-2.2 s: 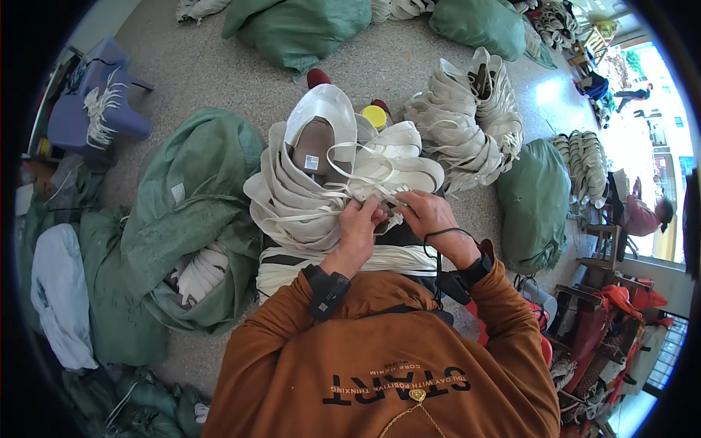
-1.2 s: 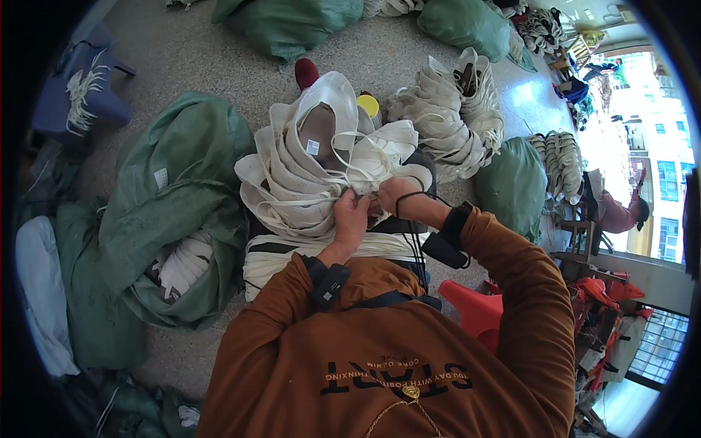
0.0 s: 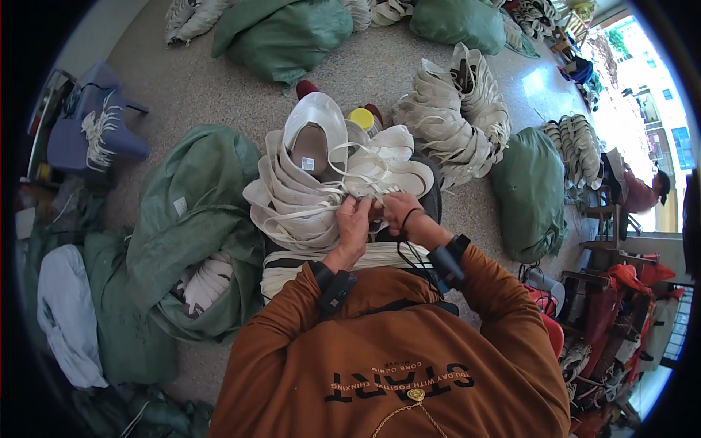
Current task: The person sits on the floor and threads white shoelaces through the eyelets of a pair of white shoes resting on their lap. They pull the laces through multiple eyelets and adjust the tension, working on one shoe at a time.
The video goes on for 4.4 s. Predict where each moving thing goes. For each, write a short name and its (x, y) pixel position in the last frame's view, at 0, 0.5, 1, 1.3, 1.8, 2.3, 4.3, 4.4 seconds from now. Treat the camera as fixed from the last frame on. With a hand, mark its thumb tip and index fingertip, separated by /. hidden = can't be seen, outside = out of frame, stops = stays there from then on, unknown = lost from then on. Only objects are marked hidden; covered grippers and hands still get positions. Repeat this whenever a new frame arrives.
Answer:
white shoelace: (367, 186) (368, 186) (373, 187) (377, 186) (377, 191) (383, 191) (378, 186) (377, 186)
left hand: (370, 195)/(374, 192) (364, 197)/(369, 197) (356, 191)/(361, 191) (353, 205)/(358, 205) (346, 199)/(349, 192) (367, 179)/(367, 173) (350, 180)/(349, 181) (353, 180)/(351, 180)
right hand: (381, 206)/(379, 210) (381, 200)/(379, 205) (465, 221)/(451, 230) (483, 294)/(481, 298) (436, 312)/(431, 311) (453, 342)/(451, 347) (367, 204)/(356, 199) (366, 200)/(354, 197)

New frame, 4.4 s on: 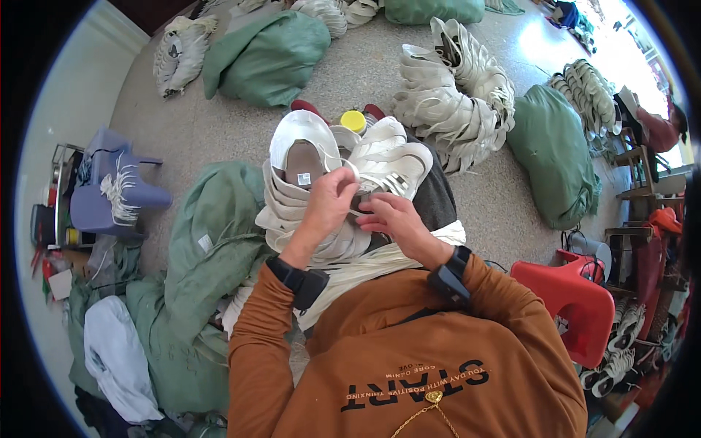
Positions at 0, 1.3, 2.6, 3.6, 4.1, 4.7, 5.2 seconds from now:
white shoe upper: (396, 180) (401, 175) (379, 155) (378, 168) (378, 162) (377, 167) (375, 156)
white shoelace: (383, 184) (393, 180) (372, 159) (374, 164) (369, 160) (379, 171) (370, 162)
left hand: (357, 184)/(356, 184) (372, 185)/(372, 182) (356, 173)/(355, 165) (357, 165)/(354, 158) (362, 160)/(367, 151) (354, 167)/(349, 159) (353, 166)/(355, 169)
right hand: (374, 201)/(364, 200) (371, 198)/(364, 186) (365, 173)/(362, 178) (437, 197)/(433, 184) (384, 170)/(379, 154) (441, 205)/(439, 201) (377, 193)/(382, 167)

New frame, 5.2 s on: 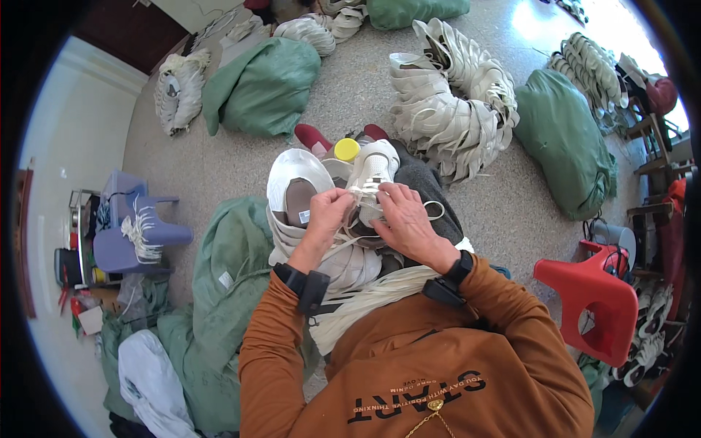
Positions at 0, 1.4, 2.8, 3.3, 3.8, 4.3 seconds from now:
white shoelace: (367, 191) (373, 200) (371, 193) (369, 197) (370, 207) (374, 190)
left hand: (352, 197)/(354, 198) (356, 207)/(349, 202) (373, 223)/(374, 214) (380, 229)/(376, 228) (337, 224)/(339, 220) (389, 211)/(386, 206)
right hand: (377, 222)/(379, 196) (415, 227)/(417, 223) (391, 274)/(389, 270) (396, 241)/(401, 237) (398, 214)/(406, 214) (398, 214)/(405, 214)

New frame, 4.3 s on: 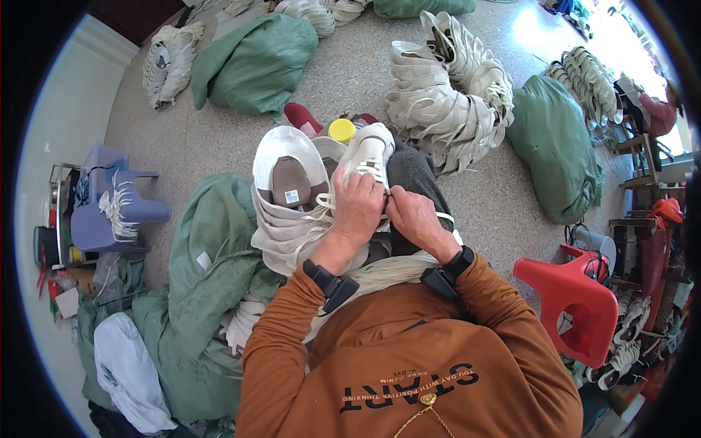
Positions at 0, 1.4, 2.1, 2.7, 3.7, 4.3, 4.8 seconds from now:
white shoelace: (368, 174) (360, 188) (371, 188) (366, 184) stops
left hand: (382, 197)/(379, 191) (236, 188)/(244, 183) (346, 188)/(349, 179) (305, 186)/(311, 181) (340, 183)/(340, 185) (339, 186)/(336, 185) (336, 187)/(335, 188)
right hand: (391, 201)/(397, 201) (417, 248)/(418, 251) (483, 243)/(473, 265) (525, 192)/(521, 212) (397, 198)/(395, 198) stops

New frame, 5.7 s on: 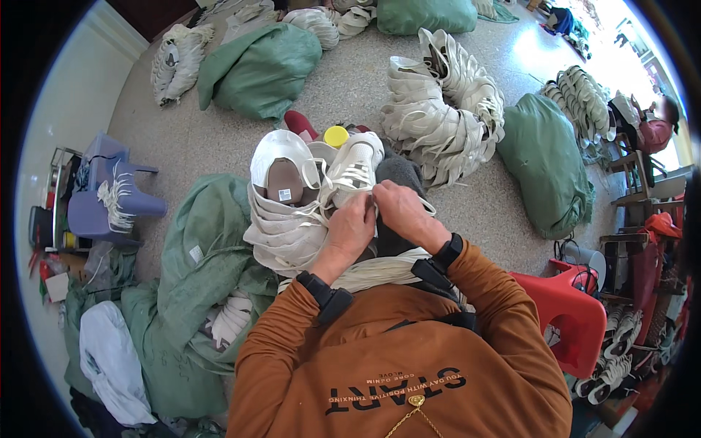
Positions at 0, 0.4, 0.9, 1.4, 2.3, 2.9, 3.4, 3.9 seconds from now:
left hand: (373, 207)/(368, 200) (366, 201)/(367, 200) (318, 224)/(317, 220) (344, 198)/(347, 200) (325, 204)/(316, 195) (333, 191)/(329, 190) (332, 176)/(328, 172) (337, 170)/(333, 183)
right hand: (381, 200)/(382, 196) (376, 207)/(380, 200) (376, 188)/(379, 175) (369, 206)/(376, 209) (377, 187)/(382, 176) (367, 209)/(373, 209) (405, 219)/(405, 211) (373, 210)/(382, 209)

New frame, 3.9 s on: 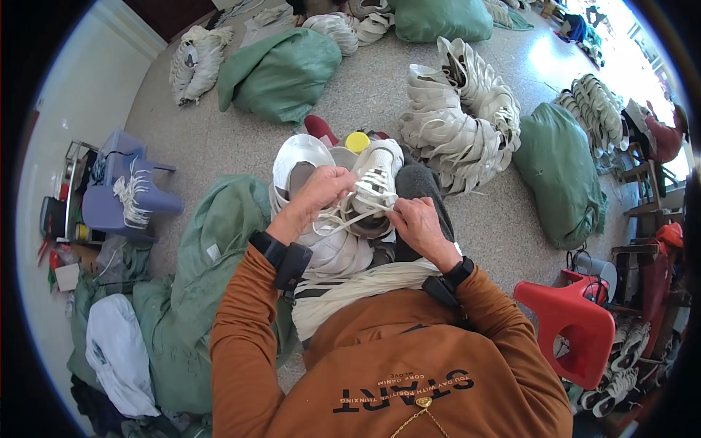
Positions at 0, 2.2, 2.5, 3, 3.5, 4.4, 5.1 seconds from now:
white shoe upper: (373, 187) (382, 216) (382, 216) (382, 216) (374, 186) (367, 187) (368, 186)
white shoelace: (371, 196) (359, 192) (349, 186) (362, 197) (372, 191) (366, 193) (366, 193)
left hand: (357, 176)/(353, 188) (356, 177)/(356, 174) (336, 165)/(341, 156) (355, 166)/(353, 165) (350, 199)/(341, 196) (348, 192)/(343, 192) (342, 185)/(340, 184)
right hand: (391, 215)/(400, 215) (367, 172)/(361, 169) (356, 164)/(353, 160) (369, 188)/(366, 180) (403, 222)/(399, 211) (387, 210)/(385, 206) (390, 206)/(391, 215)

